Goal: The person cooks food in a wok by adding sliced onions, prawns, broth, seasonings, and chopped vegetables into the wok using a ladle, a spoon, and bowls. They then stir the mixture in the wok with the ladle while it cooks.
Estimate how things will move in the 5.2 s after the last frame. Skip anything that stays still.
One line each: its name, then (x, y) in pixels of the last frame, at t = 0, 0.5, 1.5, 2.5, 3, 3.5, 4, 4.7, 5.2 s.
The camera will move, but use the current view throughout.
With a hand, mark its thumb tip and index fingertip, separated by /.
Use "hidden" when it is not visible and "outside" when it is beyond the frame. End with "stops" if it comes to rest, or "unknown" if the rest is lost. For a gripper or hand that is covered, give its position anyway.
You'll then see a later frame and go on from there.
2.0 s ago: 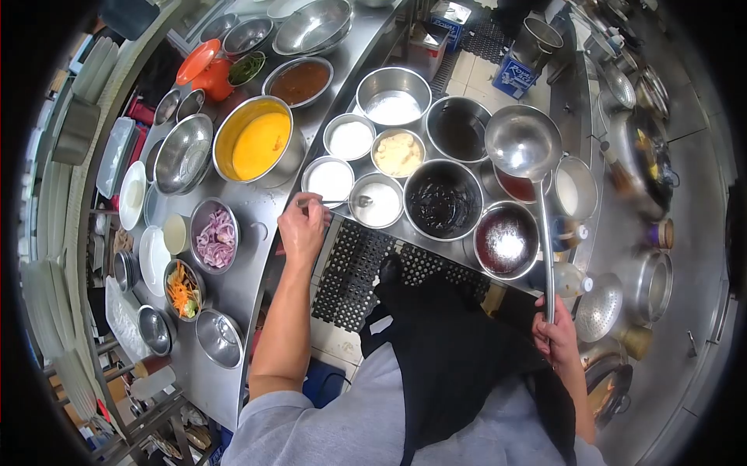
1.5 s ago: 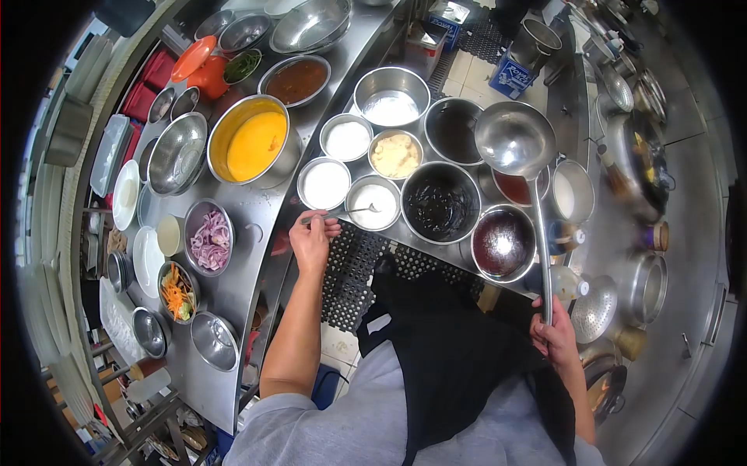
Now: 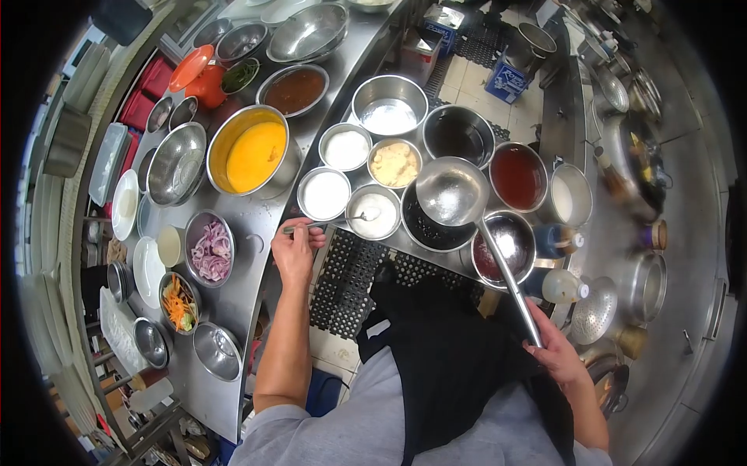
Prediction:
long steel ladle with wooden grip: (484, 233) (472, 237) (492, 229) (491, 239) (479, 243) (483, 247) (466, 253) (576, 286) (579, 450)
small metal seasoning spoon: (338, 220) (321, 195) (323, 156) (359, 170) (375, 179) (354, 221) (353, 229) stops
left hand: (302, 220)/(308, 219) (300, 199)/(308, 195) (298, 164)/(304, 161) (333, 169)/(339, 168) (335, 180)/(343, 180) (342, 229)/(338, 224) (341, 264)/(332, 255) (362, 285)/(356, 291) (420, 308)/(423, 305)
right hand: (529, 358)/(525, 305) (520, 360)/(519, 309) (529, 354)/(531, 298) (524, 356)/(526, 303) (519, 361)/(517, 306) (517, 354)/(520, 301) (506, 354)/(503, 304) (567, 410)/(564, 365) (557, 454)/(573, 454)

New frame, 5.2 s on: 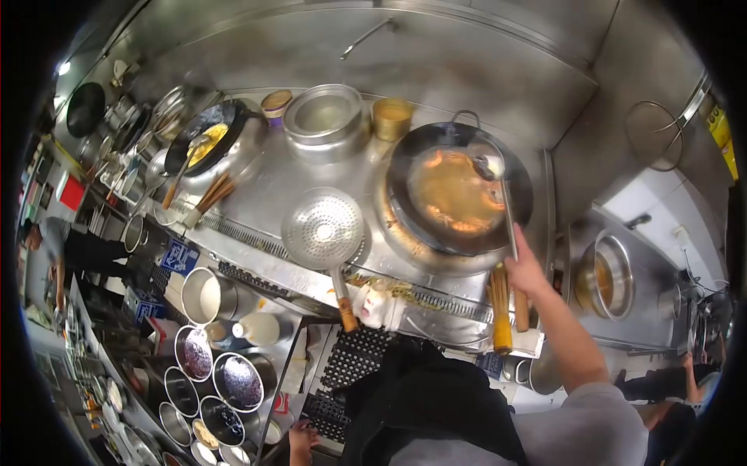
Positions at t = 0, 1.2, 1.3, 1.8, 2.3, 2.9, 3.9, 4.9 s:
long steel ladle with wooden grip: (508, 216) (497, 210) (506, 200) (465, 219) (180, 390) (174, 408) (193, 353) (508, 230)
left hand: (310, 429)/(312, 423) (301, 412)/(304, 408) (302, 418)/(304, 410) (316, 430)/(318, 419) (314, 456)/(313, 447) outside/(321, 461) (296, 433)/(296, 425) (281, 328)/(247, 329)
right hand: (506, 262)/(514, 225) (509, 262)/(515, 227) (515, 268)/(524, 229) (481, 299)/(482, 263) (221, 411)/(207, 386) (199, 424)/(187, 404) (260, 395)/(241, 362) (502, 277)/(514, 246)

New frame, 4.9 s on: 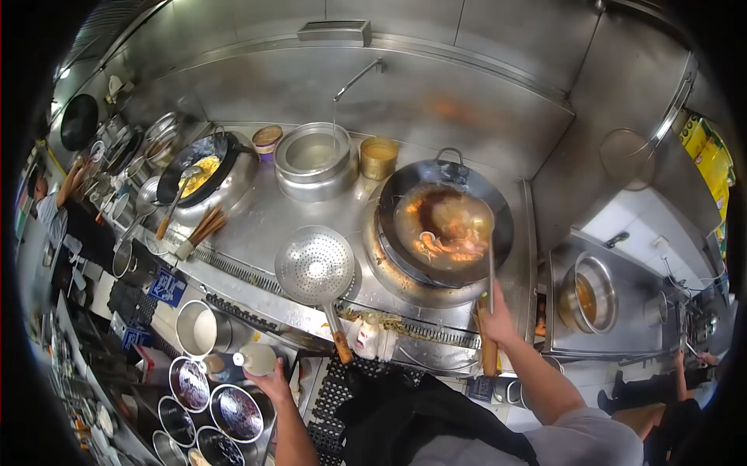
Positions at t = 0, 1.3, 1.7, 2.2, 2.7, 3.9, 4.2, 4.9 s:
long steel ladle with wooden grip: (491, 262) (499, 263) (500, 264) (493, 257) (480, 251) (471, 266) (486, 261) (508, 262)
pale squeeze bottle with blue label: (259, 360) (407, 216) (389, 222) (347, 244) (271, 314) (268, 361) stops
dark blue soy sauce bottle: (221, 366) (221, 366) (221, 366) (221, 366) (221, 366) (223, 362) (230, 347) (243, 240)
left hand: (279, 361)/(245, 362) (399, 230)/(407, 199) (385, 233)/(392, 210) (364, 259)/(338, 227) (292, 327)/(259, 300) (238, 368)/(210, 366) (246, 355)/(217, 344) (231, 245)/(230, 212)
right hand: (488, 305)/(498, 276) (505, 326)/(506, 293) (513, 316)/(509, 288) (509, 306)/(504, 280) (503, 297)/(497, 272) (484, 305)/(485, 277) (491, 310)/(496, 280) (508, 321)/(518, 287)

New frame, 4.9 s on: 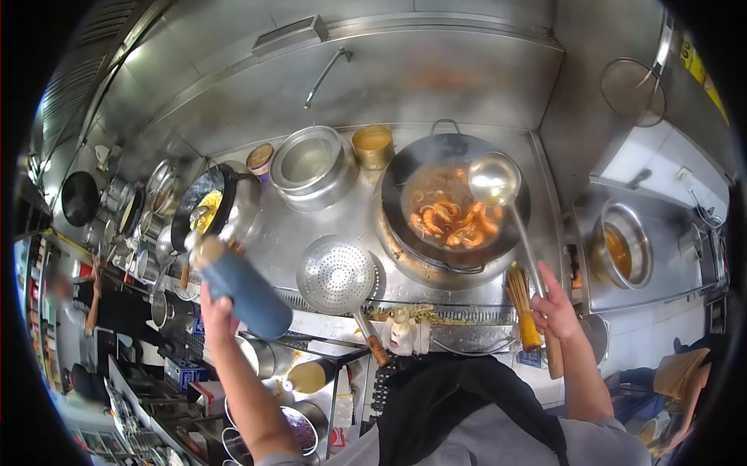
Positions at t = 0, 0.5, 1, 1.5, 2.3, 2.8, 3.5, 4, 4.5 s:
long steel ladle with wooden grip: (524, 239) (515, 258) (508, 242) (481, 235) (493, 232) (477, 242) (503, 222) (513, 244) (480, 248)
dark blue soy sauce bottle: (243, 291) (413, 250) (380, 270) (262, 332) (273, 372) stops
left hand: (233, 300)/(227, 263) (420, 244)/(418, 234) (378, 269)/(377, 242) (263, 334)/(239, 311) (284, 382)/(253, 372) (222, 374)/(201, 361) (406, 314)/(410, 298) (481, 274)/(473, 276) (476, 274)/(470, 275)
right hand: (533, 305)/(539, 264) (526, 327)/(526, 290) (513, 299)/(517, 264) (490, 276)/(493, 247) (504, 269)/(504, 237) (497, 272)/(489, 254) (512, 283)/(521, 240) (514, 315)/(525, 285) (492, 271)/(485, 255)

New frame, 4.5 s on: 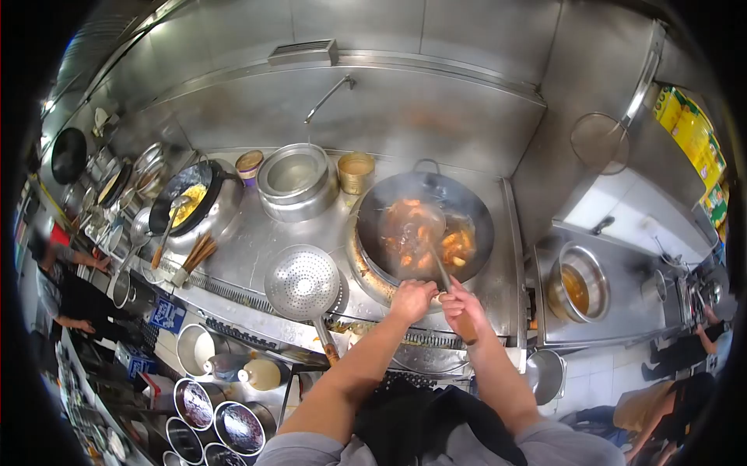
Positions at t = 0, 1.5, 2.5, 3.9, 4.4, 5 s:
long steel ladle with wooden grip: (441, 268) (445, 269) (471, 258) (455, 221) (317, 178) (291, 183)
left hand: (435, 292)/(430, 293) (428, 294)/(430, 289) (422, 311)/(430, 288) (336, 350)/(326, 341) (304, 290)/(286, 277) (285, 231)/(285, 228)
right hand: (450, 290)/(445, 276) (471, 331)/(464, 297) (467, 307)/(476, 276) (462, 288)/(469, 251) (323, 222)/(326, 207) (311, 209)/(310, 203)

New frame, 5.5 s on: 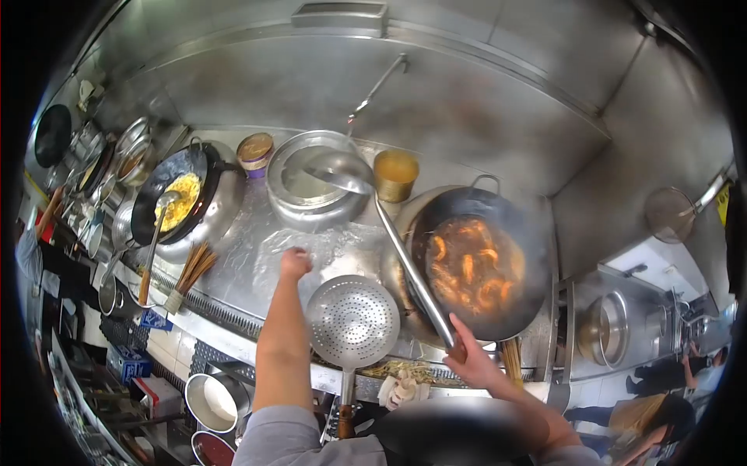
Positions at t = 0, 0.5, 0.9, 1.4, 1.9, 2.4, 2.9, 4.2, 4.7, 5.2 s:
long steel ladle with wooden grip: (396, 239) (542, 317) (540, 334) (521, 334) (536, 337) (558, 331) (512, 333) (545, 323) (525, 368) (537, 351)
left hand: (303, 258)/(306, 254) (346, 342)/(343, 340) (472, 382)/(478, 371) (481, 397)/(497, 361) stops
right hand: (446, 359)/(449, 316) (538, 384)/(547, 352) (531, 377)/(539, 347) (520, 365)/(522, 343) (536, 383)/(539, 350) (553, 373)/(561, 341) (518, 354)/(514, 344) (519, 372)/(540, 347) (533, 388)/(534, 373) (529, 400)/(538, 364)

